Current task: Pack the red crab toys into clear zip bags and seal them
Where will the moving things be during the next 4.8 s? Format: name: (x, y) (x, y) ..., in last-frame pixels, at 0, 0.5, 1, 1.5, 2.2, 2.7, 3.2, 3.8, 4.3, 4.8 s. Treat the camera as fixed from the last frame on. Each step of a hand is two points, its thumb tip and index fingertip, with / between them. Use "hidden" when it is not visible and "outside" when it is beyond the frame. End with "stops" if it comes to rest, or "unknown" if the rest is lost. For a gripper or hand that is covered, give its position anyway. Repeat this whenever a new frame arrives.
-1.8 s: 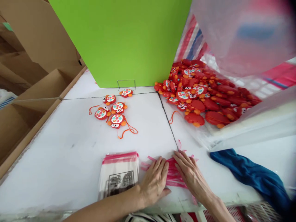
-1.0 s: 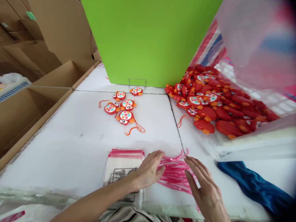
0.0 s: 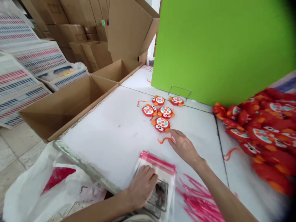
red crab toy: (161, 123) (160, 123) (172, 127) (177, 143) (174, 174) (163, 177) (159, 184) (152, 195) (155, 194) (155, 192)
clear plastic bag: (157, 187) (157, 187) (157, 187) (157, 187) (155, 190) (153, 192) (156, 192) (152, 192) (156, 189) (157, 189)
right hand: (171, 139)/(166, 131) (160, 122)/(160, 118) (173, 131)/(173, 122) (180, 143)/(179, 136) (179, 179)/(176, 169) (171, 181)/(170, 168) unknown

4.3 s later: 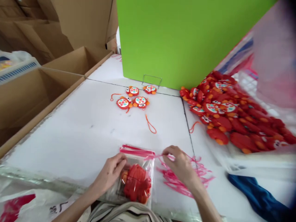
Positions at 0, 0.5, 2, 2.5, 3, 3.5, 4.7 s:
red crab toy: (136, 183) (138, 180) outside hidden hidden hidden hidden
red crab toy: (141, 102) (141, 102) (141, 102) (140, 106) (151, 134) (153, 172) (146, 160)
clear plastic bag: (135, 179) (136, 178) outside hidden hidden hidden hidden
clear plastic bag: hidden hidden (125, 162) (125, 162) (125, 162) (127, 185) (117, 188)
left hand: (128, 159)/(128, 164) (129, 159)/(128, 162) (111, 151)/(113, 143) (140, 160)/(138, 162) (141, 169)/(141, 168) (138, 167)/(141, 166) (128, 154)/(131, 157)
right hand: (165, 154)/(162, 157) (222, 175)/(222, 160) (139, 111)/(139, 101) (135, 102)/(137, 101) (151, 132)/(152, 129) (159, 168)/(155, 160) (153, 162)/(152, 147)

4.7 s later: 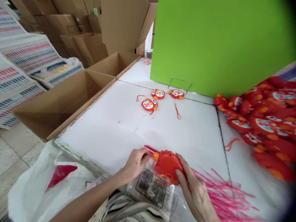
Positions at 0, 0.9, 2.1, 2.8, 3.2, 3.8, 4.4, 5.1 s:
red crab toy: (169, 166) (157, 185) (155, 189) (154, 185) (156, 184) (157, 185) (67, 83) hidden
red crab toy: (149, 105) (149, 105) (149, 105) (149, 105) (149, 105) (149, 105) (149, 105) (158, 124)
clear plastic bag: (155, 185) (154, 188) (157, 192) (162, 181) (163, 180) (156, 177) (53, 73) hidden
left hand: (151, 155)/(153, 159) (154, 160)/(154, 167) (151, 163)/(155, 166) (148, 158)/(147, 160) (149, 159)/(149, 162) (145, 158)/(144, 163) (115, 135)/(117, 128) (156, 166)/(161, 160)
right hand: (178, 171)/(177, 155) (160, 175)/(158, 174) (156, 160)/(156, 163) (247, 192)/(246, 195) (203, 181)/(201, 177) (176, 172)/(173, 176) (156, 121)/(152, 112) (162, 116)/(159, 118)

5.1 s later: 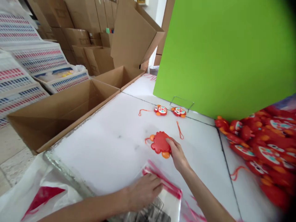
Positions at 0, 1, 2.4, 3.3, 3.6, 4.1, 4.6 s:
red crab toy: (161, 143) (183, 194) (167, 194) outside outside outside outside
clear plastic bag: (160, 202) (160, 202) outside outside outside outside outside
left hand: (157, 195)/(163, 187) (159, 196)/(163, 182) (161, 203)/(158, 206) (161, 190)/(158, 197) (157, 197)/(159, 206) (157, 193)/(158, 205) (156, 191)/(159, 202)
right hand: (167, 136)/(162, 136) (192, 198)/(188, 187) (179, 205)/(177, 183) (166, 200)/(163, 203) (162, 196)/(156, 196) (170, 187)/(167, 193) (160, 190)/(155, 194)

